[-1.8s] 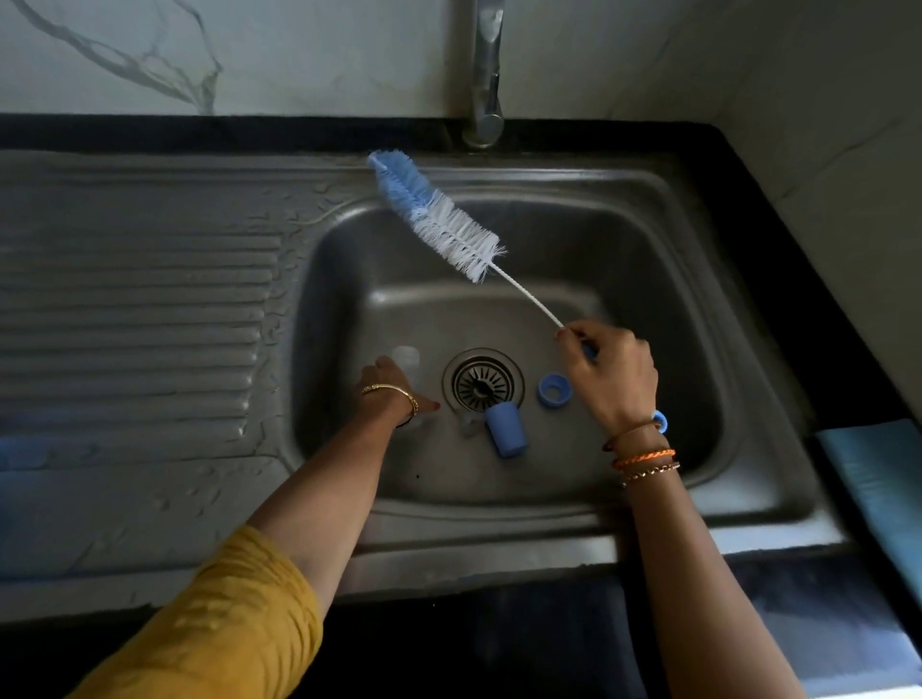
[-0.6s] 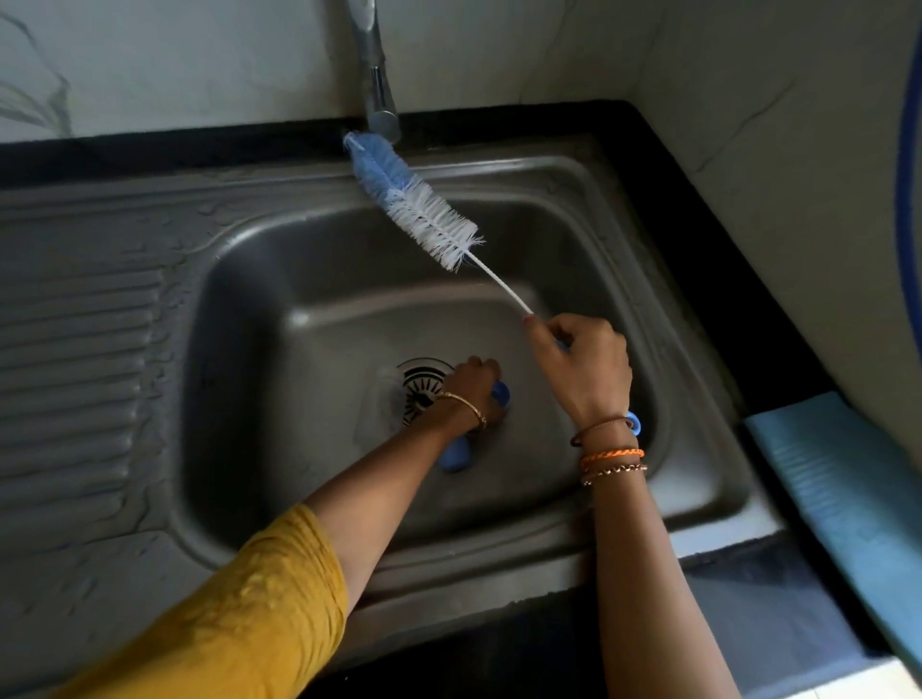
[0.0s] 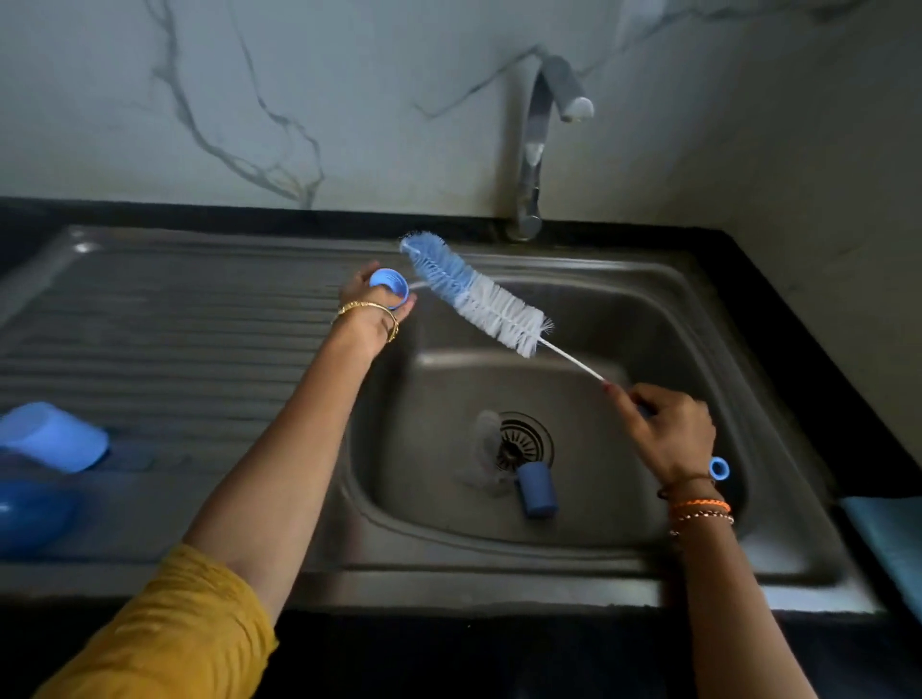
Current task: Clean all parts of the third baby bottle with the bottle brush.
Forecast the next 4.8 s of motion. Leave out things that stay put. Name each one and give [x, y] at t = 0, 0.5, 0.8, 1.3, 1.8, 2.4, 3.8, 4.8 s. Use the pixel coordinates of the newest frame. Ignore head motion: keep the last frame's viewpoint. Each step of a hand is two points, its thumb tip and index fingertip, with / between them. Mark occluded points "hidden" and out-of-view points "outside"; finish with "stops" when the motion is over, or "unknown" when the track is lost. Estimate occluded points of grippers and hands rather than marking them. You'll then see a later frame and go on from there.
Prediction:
blue and white bottle brush: [523, 330] [497, 345] [503, 339] [492, 358] [513, 344] [529, 325] [518, 277] [508, 337]
blue bottle screw ring: [389, 285] [379, 276] [390, 268] [390, 258] [400, 275] [408, 266] [361, 222] [403, 215]
left hand: [400, 304]/[393, 268] [364, 242]/[384, 259] [375, 238]/[393, 247] [369, 232]/[396, 237] [387, 250]/[405, 254] [393, 240]/[413, 240] [353, 187]/[367, 187] [388, 196]/[409, 196]
right hand: [609, 383]/[623, 419] [597, 390]/[603, 393] [589, 389]/[585, 420] [562, 415]/[562, 439] [596, 384]/[593, 402] [606, 368]/[606, 373] [583, 297]/[577, 295] [545, 366]/[536, 389]

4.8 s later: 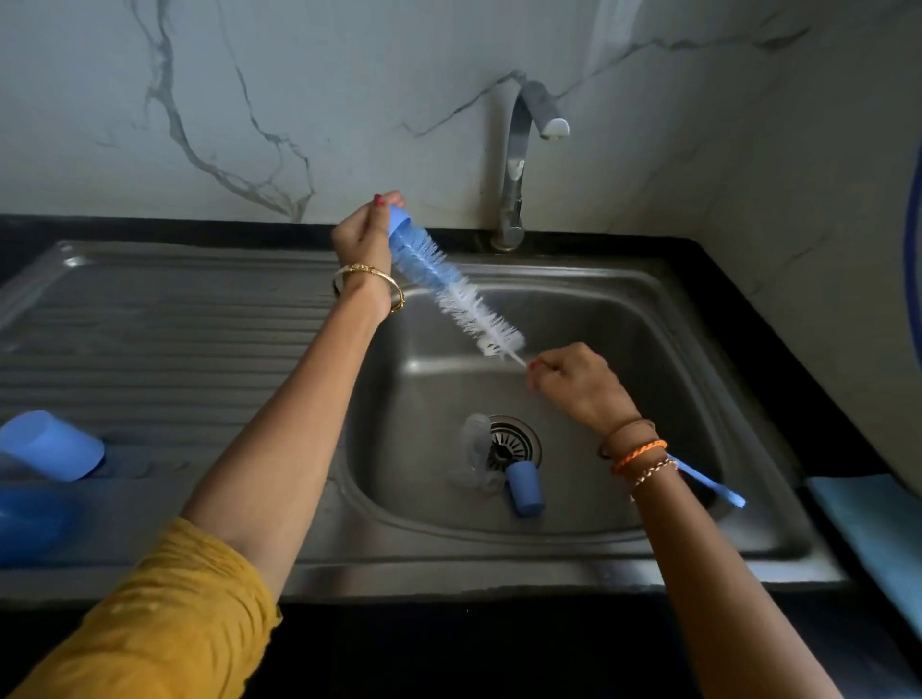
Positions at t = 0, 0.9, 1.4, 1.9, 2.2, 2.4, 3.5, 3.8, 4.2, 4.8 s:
blue and white bottle brush: [497, 337] [528, 337] [544, 324] [534, 325] [518, 325] [519, 315] [528, 304] [512, 314] [521, 311] [485, 328]
blue bottle screw ring: [396, 225] [378, 262] [439, 378] [430, 417] [432, 418] [418, 428] stops
clear bottle nipple: [491, 483] [491, 483] [491, 483] [491, 483] [491, 483] [493, 470] [504, 392] [402, 275] [375, 249] [369, 240]
left hand: [381, 208]/[400, 208] [362, 234]/[381, 236] [443, 353]/[433, 365] [443, 431]/[428, 415] [438, 423]/[428, 406] [503, 430]/[497, 412] [516, 410]/[508, 380] [423, 291]/[410, 273] [375, 242]/[374, 249] [360, 222]/[374, 229]
right hand: [533, 364]/[525, 386] [555, 350]/[572, 391] [579, 365]/[551, 355] [573, 385]/[550, 363] [577, 375]/[556, 371] [579, 383]/[557, 366] [606, 364]/[592, 360] [598, 375]/[589, 371] [608, 373]/[597, 372] [578, 391]/[570, 377]

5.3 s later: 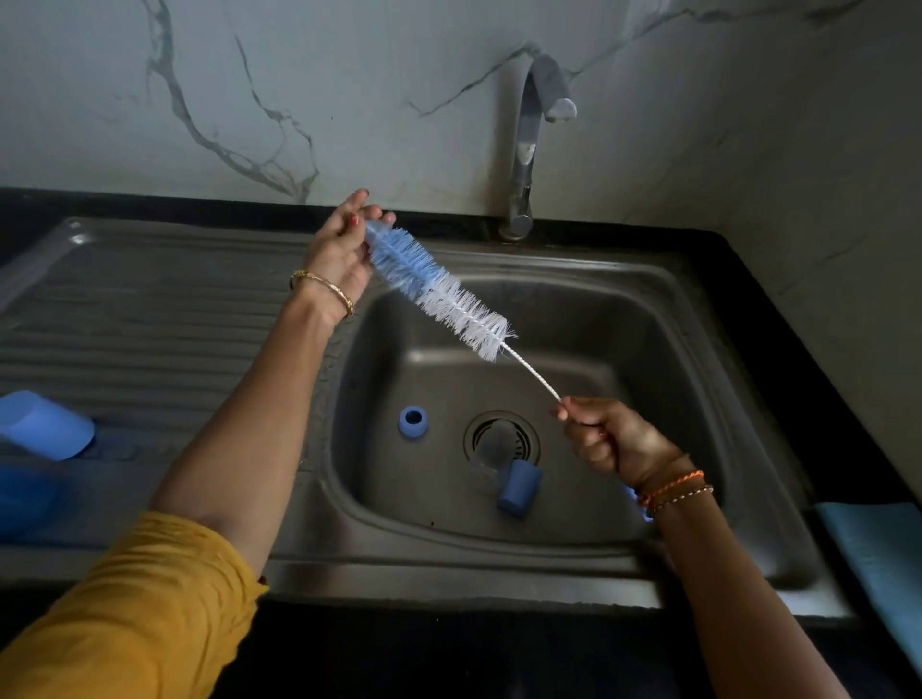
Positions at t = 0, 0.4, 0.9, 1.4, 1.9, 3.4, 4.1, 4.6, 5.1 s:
blue and white bottle brush: [487, 333] [497, 322] [499, 328] [507, 324] [505, 334] [540, 326] [544, 351] [552, 356] [559, 355]
clear bottle nipple: [366, 229] [372, 234] [379, 240] [382, 244] [385, 277] [402, 312] [427, 463] [432, 460] [438, 457]
left hand: [366, 223]/[371, 203] [381, 243]/[383, 237] [388, 220]/[393, 208] [394, 224]/[392, 207] [383, 255]/[378, 254] [395, 290]/[399, 300] [439, 448]/[427, 438] [441, 415]/[436, 417] [543, 478]/[524, 452]
right hand: [561, 404]/[561, 415] [597, 369]/[589, 362] [565, 382]/[557, 406] [568, 385]/[570, 407] [583, 375]/[577, 398] [625, 364]/[629, 393] [606, 383]/[622, 410] [613, 386]/[629, 411] [619, 385]/[633, 410]

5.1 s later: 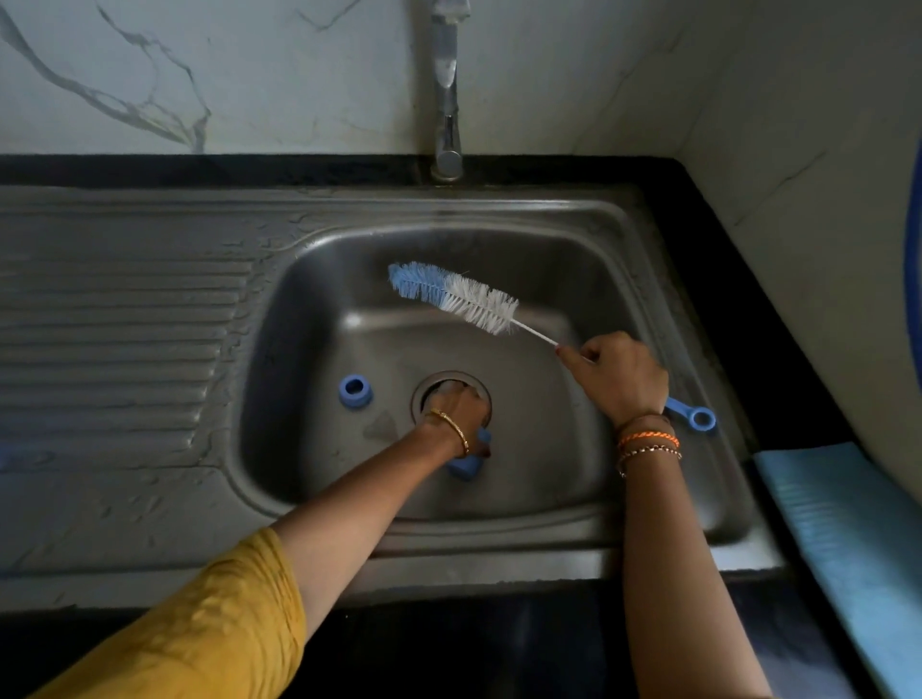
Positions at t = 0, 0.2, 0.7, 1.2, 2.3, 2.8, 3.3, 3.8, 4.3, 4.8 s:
blue and white bottle brush: [497, 311] [496, 310] [500, 290] [507, 258] [451, 266] [423, 280] [410, 270] [427, 262] [415, 273] [392, 264]
blue bottle cap: [470, 458] [469, 463] [475, 381] [352, 270] [302, 194] [287, 185] [274, 189] [275, 204] [270, 166] [246, 152]
left hand: [491, 440]/[474, 413] [496, 443]/[473, 428] [477, 361]/[474, 357] [347, 225]/[354, 261] [302, 170]/[301, 169] [285, 161]/[271, 152] [281, 171]/[262, 158] [278, 182]/[269, 182] [281, 137]/[258, 131] [243, 130]/[236, 120]
right hand: [560, 340]/[577, 365] [561, 338]/[577, 361] [569, 335]/[577, 358] [574, 330]/[572, 350] [524, 329]/[528, 341] [506, 362]/[497, 357] [514, 328]/[531, 381] [554, 320]/[564, 326] [513, 353]/[512, 371] [494, 346]/[497, 370]

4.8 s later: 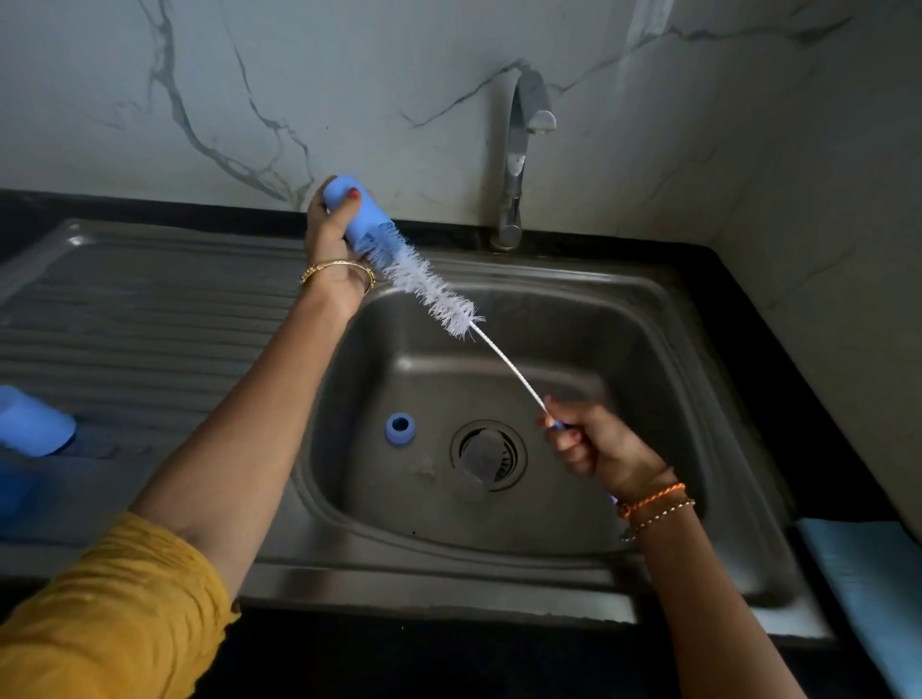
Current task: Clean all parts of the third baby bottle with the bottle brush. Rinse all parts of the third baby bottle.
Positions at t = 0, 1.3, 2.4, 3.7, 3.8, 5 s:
blue and white bottle brush: [458, 313] [490, 336] [700, 292] [688, 312] stops
blue bottle cap: [357, 213] [350, 243] [568, 455] [506, 476] stops
clear baby bottle: [480, 461] [480, 461] [480, 461] [480, 461] [480, 461] [469, 324]
left hand: [357, 197]/[352, 189] [339, 225]/[356, 228] [583, 458]/[559, 439] [460, 401]/[450, 395] [469, 420]/[458, 415] [492, 352]/[458, 316]
right hand: [544, 393]/[548, 414] [564, 400]/[569, 428] [743, 387]/[738, 384] [536, 387]/[549, 360] [503, 405]/[514, 395] [526, 288]/[520, 293]

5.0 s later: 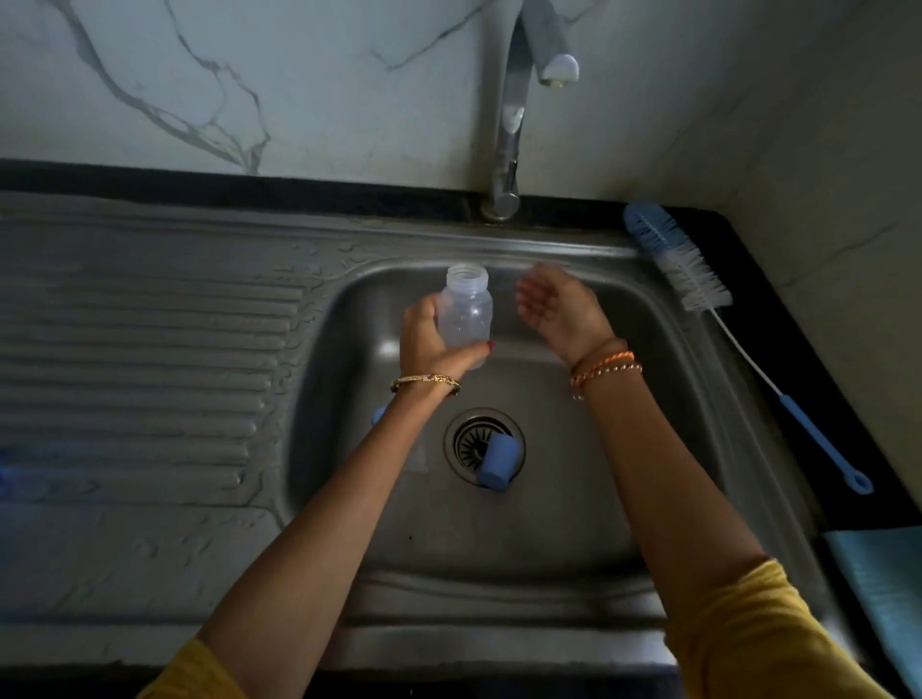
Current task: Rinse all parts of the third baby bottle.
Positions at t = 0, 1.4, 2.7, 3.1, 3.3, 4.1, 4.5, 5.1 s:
clear baby bottle: [464, 314] [481, 294] [507, 259] [519, 242] [519, 241] [506, 248] [510, 251] [505, 235]
left hand: [490, 344]/[450, 302] [504, 333]/[471, 287] [525, 308]/[487, 258] [472, 281]/[468, 276] [460, 279]/[456, 280] [447, 271]/[470, 288] [521, 233]/[503, 201] [477, 229]/[497, 238]
right hand: [527, 270]/[521, 277] [504, 184]/[503, 185] [493, 236]/[512, 209] [501, 225]/[529, 196] [500, 216]/[528, 191] [491, 230]/[514, 217] [532, 233]/[516, 247] [519, 189]/[525, 185]

